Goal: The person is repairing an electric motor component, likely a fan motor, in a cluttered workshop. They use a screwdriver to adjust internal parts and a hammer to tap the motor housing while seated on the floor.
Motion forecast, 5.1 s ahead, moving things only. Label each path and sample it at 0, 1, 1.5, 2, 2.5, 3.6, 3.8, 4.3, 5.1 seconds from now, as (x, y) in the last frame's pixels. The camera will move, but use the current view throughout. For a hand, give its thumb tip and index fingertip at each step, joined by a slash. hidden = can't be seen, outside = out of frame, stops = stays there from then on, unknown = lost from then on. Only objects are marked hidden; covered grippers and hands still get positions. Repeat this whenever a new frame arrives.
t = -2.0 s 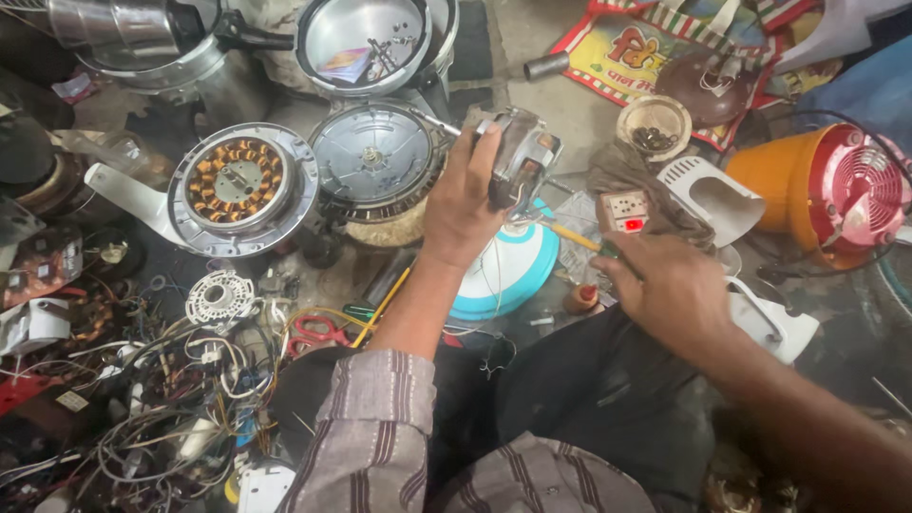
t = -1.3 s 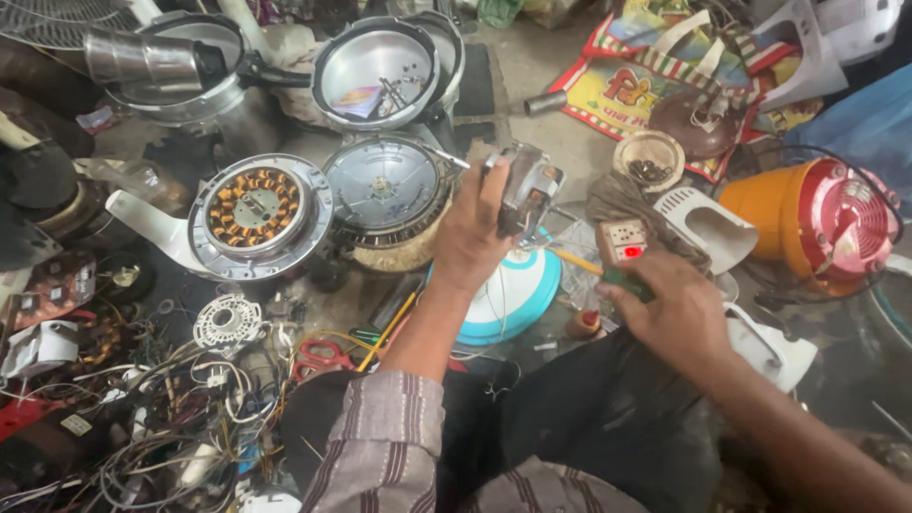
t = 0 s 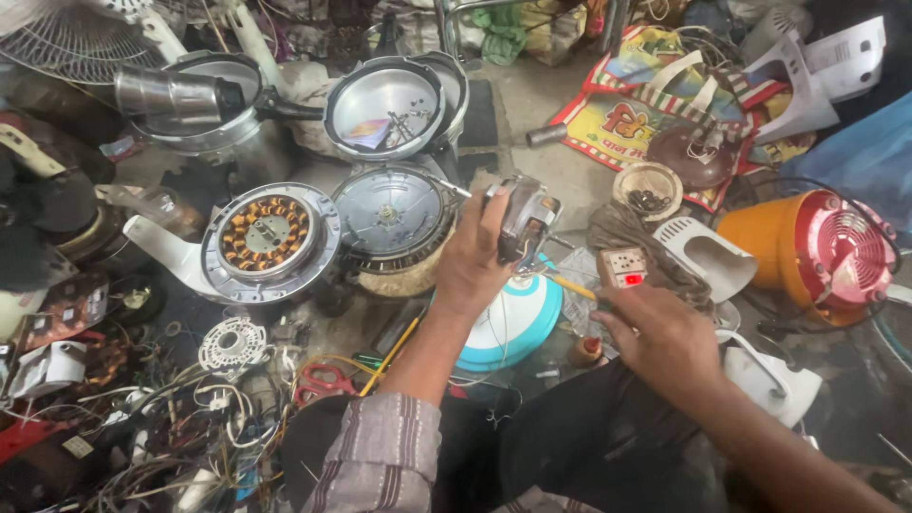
green and yellow screwdriver: (594, 296) (601, 316) (571, 259) (571, 249) (562, 247) (561, 222) (573, 241) (582, 243) (580, 242)
fan motor on white and turquoise stand: (522, 217) (526, 221) (496, 174) (495, 165) (497, 161) (502, 163) (504, 164) (506, 163) (498, 161)
left hand: (518, 249)/(499, 195) (523, 245)/(504, 199) (504, 211)/(467, 143) (507, 201)/(467, 130) (503, 192)/(468, 130) (513, 202)/(474, 129) (513, 202)/(474, 130) (514, 200)/(478, 129) (510, 201)/(470, 129)
right hand: (603, 322)/(613, 299) (598, 294)/(587, 322) (575, 252)/(566, 258) (567, 230)/(569, 250) (560, 253)/(575, 268) (600, 253)/(581, 228) (577, 238)/(578, 243) (579, 259)/(595, 243) (585, 223)/(586, 255)

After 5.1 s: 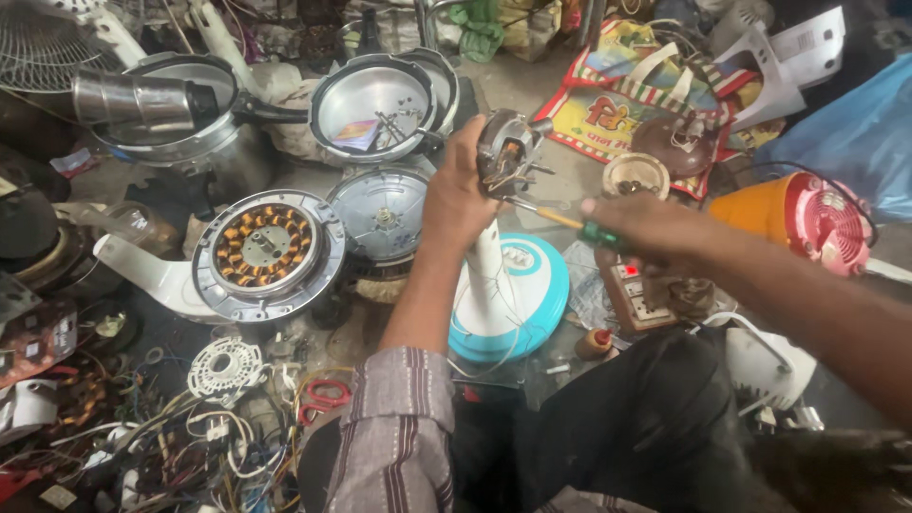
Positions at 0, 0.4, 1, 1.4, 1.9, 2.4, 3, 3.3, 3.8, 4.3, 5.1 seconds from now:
green and yellow screwdriver: (587, 229) (588, 233) (590, 222) (591, 231) (575, 212) (595, 220) (584, 214) (589, 230) (592, 225) (592, 221) (594, 229)
right hand: (592, 209)/(592, 241) (589, 223)/(594, 240) (591, 247)/(608, 224) (587, 249)/(592, 220) (596, 245)/(591, 214) (597, 242)/(595, 205) (601, 220)/(604, 208) (587, 249)/(594, 230) (591, 241)/(600, 215) (592, 231)/(595, 215) (597, 218)/(592, 218)

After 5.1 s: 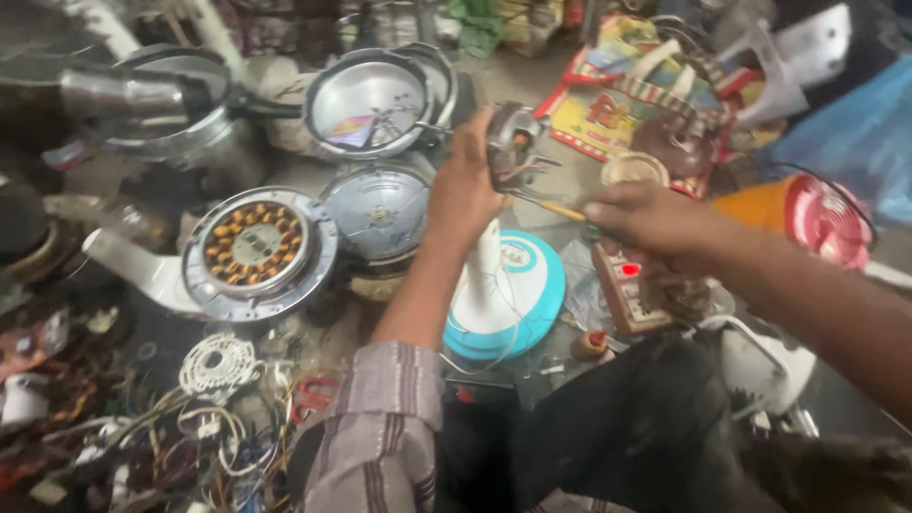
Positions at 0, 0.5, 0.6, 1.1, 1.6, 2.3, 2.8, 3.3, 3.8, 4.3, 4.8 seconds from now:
green and yellow screwdriver: (589, 222) (583, 212) (589, 217) (589, 220) (590, 224) (577, 212) (576, 209) (576, 212) (576, 212) (582, 212) (567, 208)
left hand: (517, 191)/(485, 109) (505, 184)/(480, 108) (504, 182)/(479, 109) (505, 187)/(480, 108) (507, 186)/(482, 112) (502, 185)/(473, 110) (495, 185)/(467, 108) (496, 186)/(471, 106) (498, 191)/(472, 106) (499, 197)/(475, 111) (500, 193)/(479, 111)
right hand: (592, 212)/(587, 211) (594, 218)/(581, 203) (590, 224)/(582, 207) (591, 204)/(575, 211) (591, 207)/(580, 217) (576, 228)/(578, 203) (577, 229)/(577, 205) (581, 228)/(590, 203) (576, 227)/(583, 205) (577, 231)/(573, 198) (583, 239)/(577, 210)

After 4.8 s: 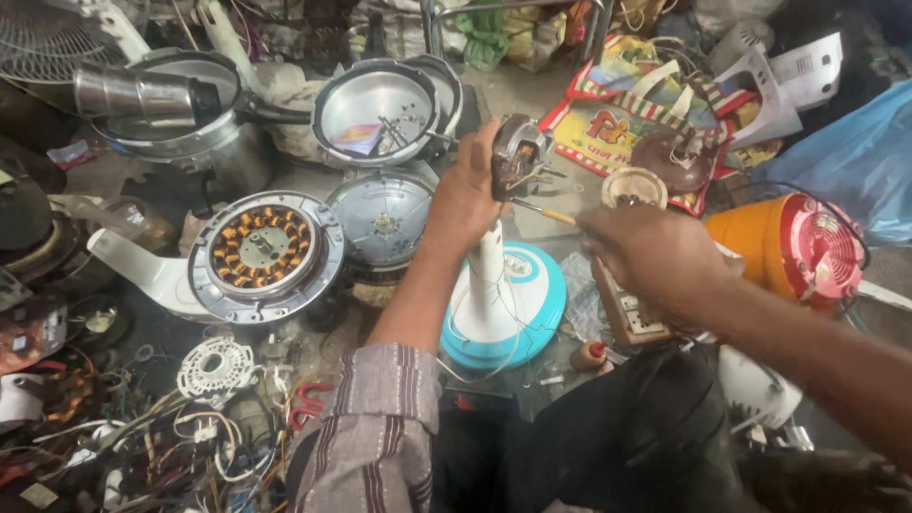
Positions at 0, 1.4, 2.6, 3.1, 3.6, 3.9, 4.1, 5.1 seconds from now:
green and yellow screwdriver: (577, 221) (583, 243) (596, 309) (603, 314) (615, 287) (615, 303) (612, 295) (598, 279)
fan motor on white and turquoise stand: (519, 155) (514, 160) (534, 213) (542, 226) (550, 217) (553, 215) (547, 218) (546, 209)
left hand: (510, 203)/(495, 123) (509, 205)/(488, 125) (519, 237)/(518, 185) (539, 188)/(546, 150) (560, 182)/(552, 179) (559, 184)/(554, 175) (548, 187)/(544, 181) (538, 183)/(542, 164)
right hand: (592, 251)/(587, 223) (589, 242)/(576, 234) (595, 290)/(580, 303) (586, 329)/(600, 281) (617, 316)/(604, 291) (606, 310)/(588, 300) (595, 331)/(590, 297) (604, 320)/(585, 290)

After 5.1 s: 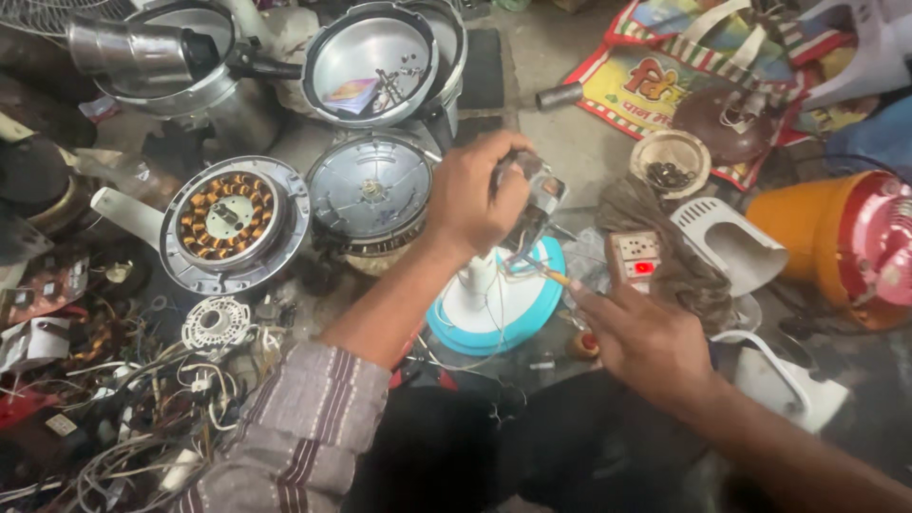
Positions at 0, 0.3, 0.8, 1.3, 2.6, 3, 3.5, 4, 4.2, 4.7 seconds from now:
green and yellow screwdriver: (576, 288) (587, 317) (650, 275) (619, 266) (602, 340) (506, 449) stops
fan motor on white and turquoise stand: (527, 200) (527, 194) (530, 215) (525, 212) (500, 200) (529, 207) stops
left hand: (518, 168)/(527, 145) (518, 178)/(530, 157) (522, 176)/(541, 162) (520, 175)/(536, 161) (420, 120)/(424, 133) (443, 136)/(457, 136) (352, 166)/(377, 164) (391, 291)/(380, 286) (387, 333)/(370, 326) (467, 342)/(453, 304)
right hand: (598, 324)/(578, 290) (599, 299)/(589, 315) (639, 292)/(645, 253) (608, 283)/(617, 243) (616, 351)/(610, 363) (564, 450)/(566, 434) (520, 391)/(523, 378) (495, 424)/(492, 407) (510, 446)/(502, 423) (498, 390)/(522, 328)

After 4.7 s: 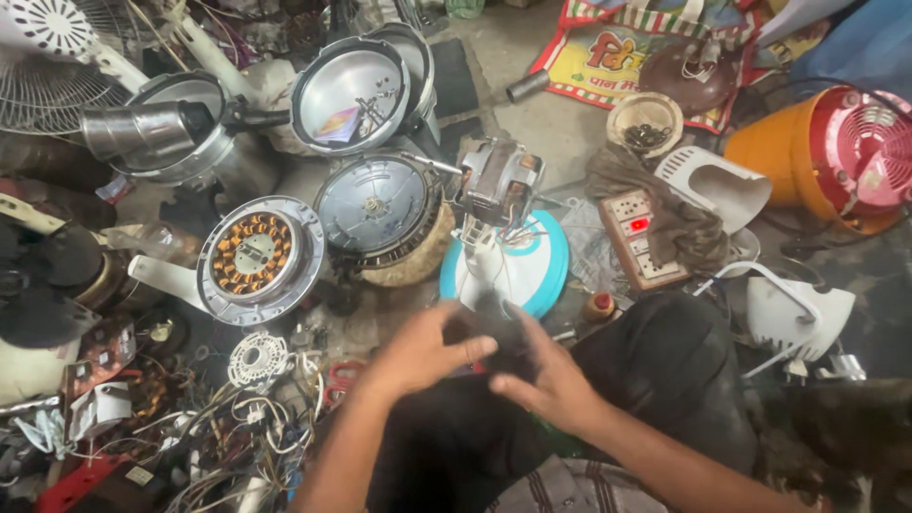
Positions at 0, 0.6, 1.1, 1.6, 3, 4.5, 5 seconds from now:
fan motor on white and turquoise stand: (499, 181) (486, 180) (491, 174) (478, 193) (477, 200) (490, 199) (493, 196)
heavy dark metal cylinder: (502, 336) (585, 252) (543, 242) (560, 183) (588, 237) (628, 195) (626, 206)
left hand: (472, 342)/(454, 312) (385, 208)/(393, 195) (385, 207)/(392, 189) (380, 204)/(387, 190) (378, 179)/(390, 182) (406, 194)/(409, 184) (403, 195)/(407, 183)
right hand: (509, 380)/(520, 319) (575, 256)/(583, 243) (545, 248)/(556, 233) (562, 184)/(561, 169) (589, 230)/(580, 237) (648, 212)/(634, 187) (642, 224)/(639, 195)

